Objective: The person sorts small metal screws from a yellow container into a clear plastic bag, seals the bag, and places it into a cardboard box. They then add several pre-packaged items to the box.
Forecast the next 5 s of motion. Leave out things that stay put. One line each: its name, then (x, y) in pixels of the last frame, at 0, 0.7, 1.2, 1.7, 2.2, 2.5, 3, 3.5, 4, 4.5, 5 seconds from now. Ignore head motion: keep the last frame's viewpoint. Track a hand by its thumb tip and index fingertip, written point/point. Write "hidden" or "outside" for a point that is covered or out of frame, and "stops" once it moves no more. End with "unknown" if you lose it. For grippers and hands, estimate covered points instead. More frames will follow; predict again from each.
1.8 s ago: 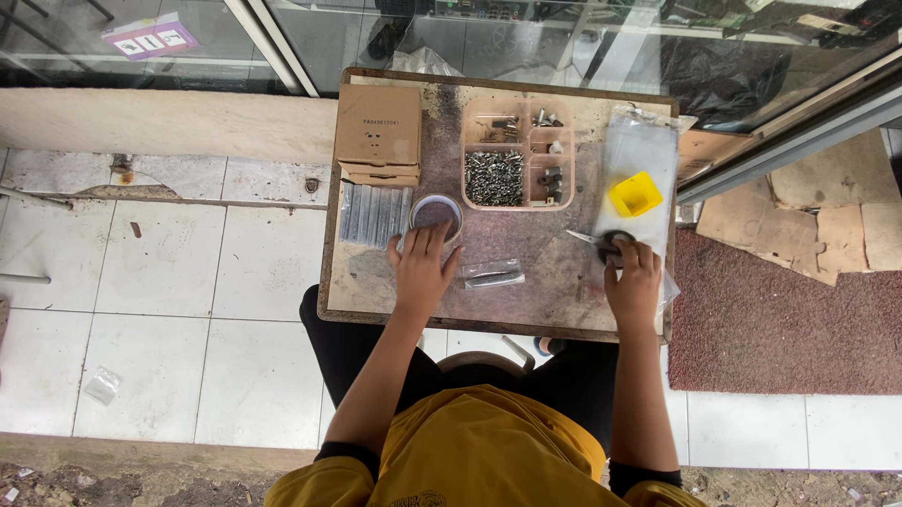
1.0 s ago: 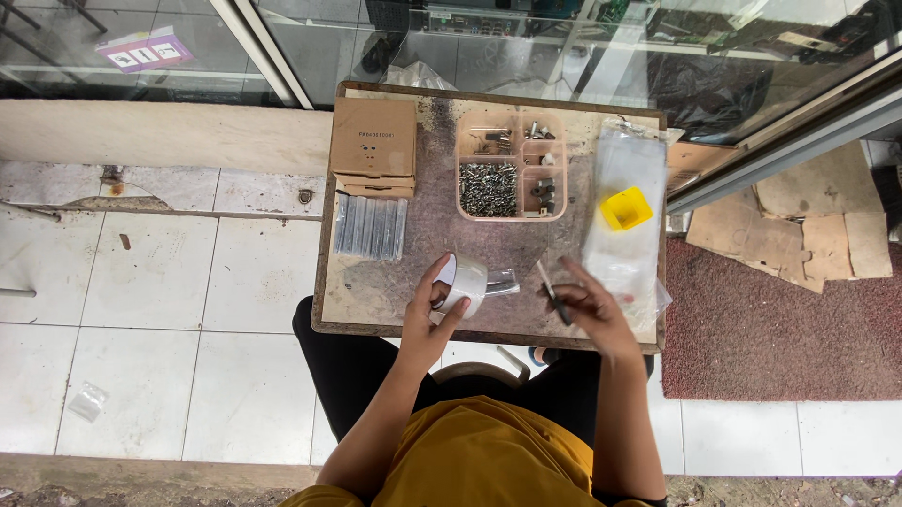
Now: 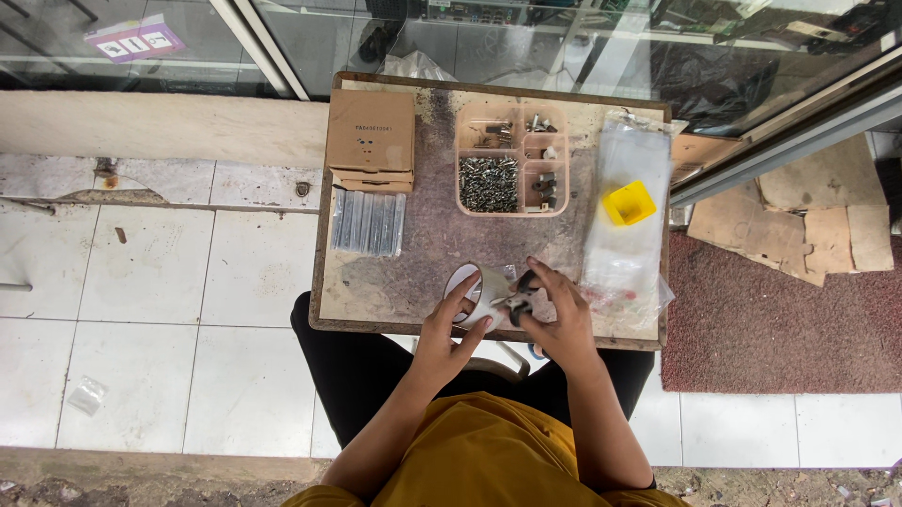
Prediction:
roll of clear tape: (476, 296) (479, 303) (492, 317) (499, 319) (504, 323) (505, 319) (502, 314) (496, 316) (499, 317) (503, 323) (496, 323)
black-handled scissors: (520, 296) (528, 296) (532, 299) (550, 302) (549, 321) (544, 314) (549, 313) (568, 328) (558, 334) (559, 335) (584, 281)
left hand: (486, 322)/(475, 274) (492, 328)/(481, 281) (502, 328)/(502, 272) (521, 322)/(524, 298) (523, 330)/(525, 300) (522, 328)/(521, 293) (521, 325)/(525, 301) (514, 326)/(518, 305) (522, 335)/(528, 312) (523, 337)/(528, 311) (513, 326)/(519, 292)
right hand: (519, 302)/(531, 258) (508, 293)/(534, 248) (506, 306)/(535, 250) (525, 292)/(548, 261) (526, 326)/(538, 276) (526, 311)/(540, 269) (528, 302)/(549, 277) (563, 348)/(558, 300) (547, 356)/(541, 311) (555, 358)/(547, 315) (580, 300)/(602, 249)

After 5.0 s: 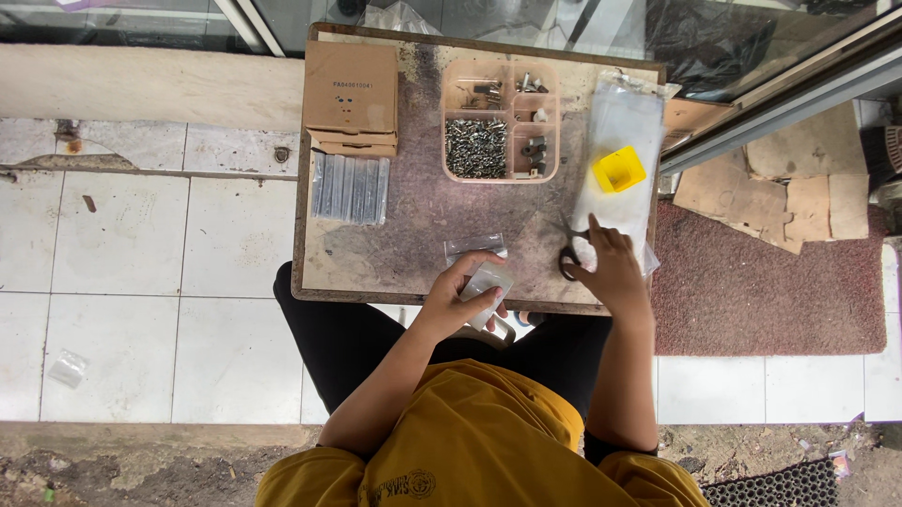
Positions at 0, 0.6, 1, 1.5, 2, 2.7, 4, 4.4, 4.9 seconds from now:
roll of clear tape: (483, 292) (481, 293) (459, 268) (419, 211) stops
black-handled scissors: (572, 249) (560, 228) stops
left hand: (501, 294)/(507, 260) (501, 295)/(507, 260) (476, 276)/(473, 228) (449, 239)/(453, 188) (470, 262)/(475, 252) (468, 262)/(468, 255) (466, 245)/(467, 244) (460, 239)/(460, 231) (472, 254)/(465, 255)
right hand: (568, 268)/(591, 217) (500, 266)/(502, 261) (525, 246)/(524, 242) (504, 241)/(498, 216) (496, 247)/(486, 211) (491, 259)/(485, 227) (486, 242)/(487, 241) (480, 240)/(496, 239) (477, 244)/(471, 238)

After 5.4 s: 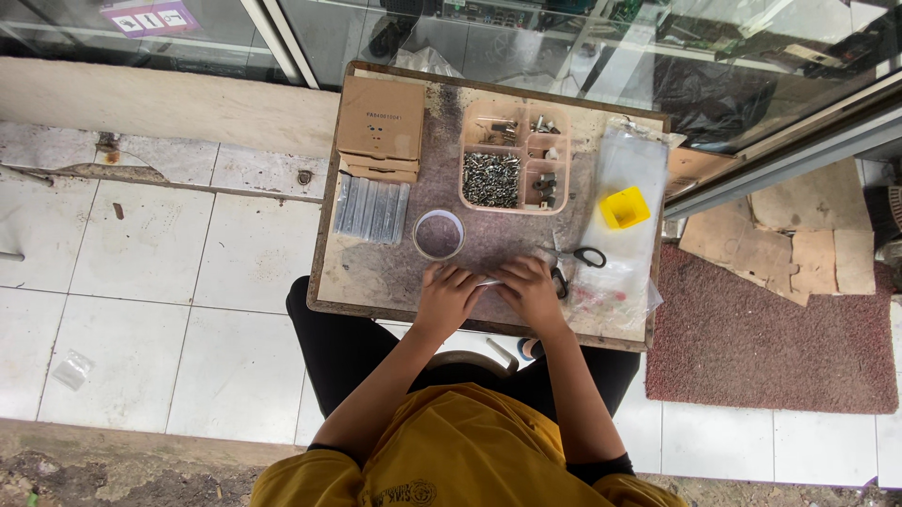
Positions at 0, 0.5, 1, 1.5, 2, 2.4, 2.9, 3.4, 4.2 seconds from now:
roll of clear tape: (438, 234) (438, 234) (438, 234) (438, 234) (438, 234) (438, 234) (559, 223) (623, 153) (619, 157)
black-handled scissors: (568, 261) (568, 261) (570, 263) (573, 254) (592, 251) stops
small clear bag of screws: (486, 282) (415, 283) (340, 236) (337, 222) (341, 203) (344, 196) hidden hidden hidden
brown cardboard box with printed lid: (382, 121) (382, 121) (382, 121) (382, 121) (382, 121) (382, 121) (382, 121) (382, 121) (426, 159)
left hand: (484, 286)/(482, 280) (406, 268)/(401, 257) (339, 220)/(327, 217) (341, 232)/(330, 219) (341, 203)/(336, 188) (360, 205)/(347, 179) (361, 207)/(346, 182) (365, 211)/(350, 184) (360, 207)/(340, 181)
right hand: (495, 285)/(491, 273) (454, 312)/(447, 305) (551, 258)/(557, 236) (568, 248)/(566, 234) (589, 243)/(586, 231) (486, 256)/(489, 245) (562, 257)/(560, 262) (620, 169)/(620, 162) (435, 222)/(441, 131)

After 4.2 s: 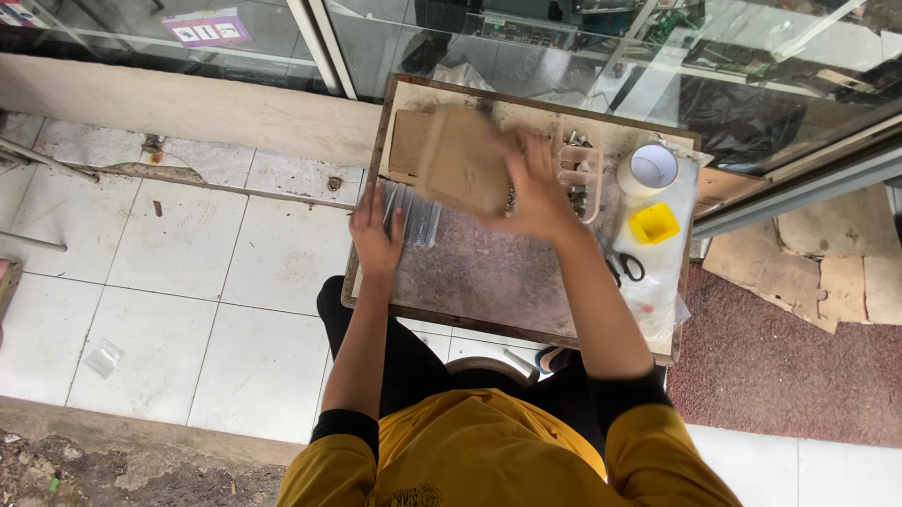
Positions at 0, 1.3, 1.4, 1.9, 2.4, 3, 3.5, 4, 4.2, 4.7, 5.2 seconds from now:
brown cardboard box with printed lid: (467, 163) (525, 274) (528, 271) (529, 271) (528, 293) stops
left hand: (398, 208)/(381, 182) (516, 314)/(500, 231) (517, 313)/(496, 231) (513, 310)/(485, 231) (517, 337)/(492, 255) (516, 298)/(488, 257) (476, 280)/(479, 283) (484, 279)/(480, 275) (516, 284)/(481, 242) (496, 280)/(464, 230) (383, 214)/(375, 205)
right hand: (475, 222)/(487, 136) (529, 314)/(523, 242) (531, 310)/(522, 237) (552, 234)/(549, 188) (545, 196)/(544, 195) (551, 295)/(581, 271) (578, 293)/(577, 277) (577, 292)/(580, 280) (565, 293)/(605, 266) (560, 298)/(583, 267) (610, 295)/(624, 277)

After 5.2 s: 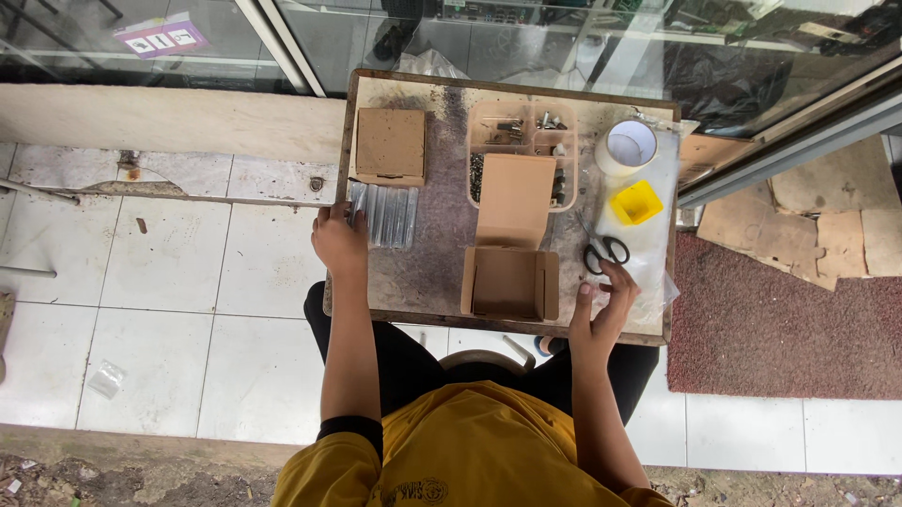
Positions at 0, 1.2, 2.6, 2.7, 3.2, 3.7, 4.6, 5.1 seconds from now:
small clear bag of screws: (352, 208) (483, 288) (481, 284) (481, 284) (481, 284) hidden hidden hidden
slim clear plastic packet: hidden (352, 209) (353, 211) (351, 212) (494, 278) (493, 279) hidden hidden
left hand: (358, 215)/(348, 206) (465, 286)/(467, 279) (363, 228)/(344, 215) (363, 228)/(343, 218) (486, 292)/(473, 270) (497, 298)/(485, 286) (496, 301)/(485, 293) (497, 298)/(489, 297)
right hand: (589, 283)/(602, 263) (482, 297)/(492, 290) (495, 285)/(490, 280) (507, 279)/(504, 274) (503, 269)/(497, 272) (515, 269)/(507, 259) (495, 273)/(491, 267) (487, 276)/(495, 263)

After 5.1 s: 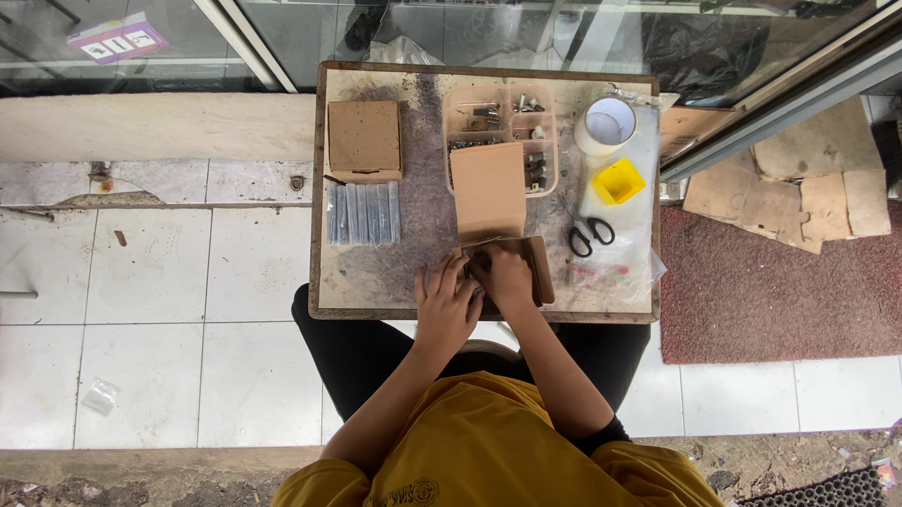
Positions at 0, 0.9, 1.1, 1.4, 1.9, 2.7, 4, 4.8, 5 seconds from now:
left hand: (482, 289)/(474, 289) (487, 301)/(487, 264) (490, 303)/(487, 265) (484, 301)/(469, 250) (485, 305)/(488, 268) (475, 308)/(467, 307) (394, 259)/(390, 242) (346, 222)/(324, 218) (326, 226)/(309, 219)
right hand: (473, 267)/(480, 253) (498, 295)/(500, 276) (512, 280)/(500, 269) (497, 287)/(488, 267) (496, 292)/(496, 287) (486, 305)/(480, 301) (496, 296)/(503, 286) (484, 283)/(487, 271) (496, 285)/(493, 275)

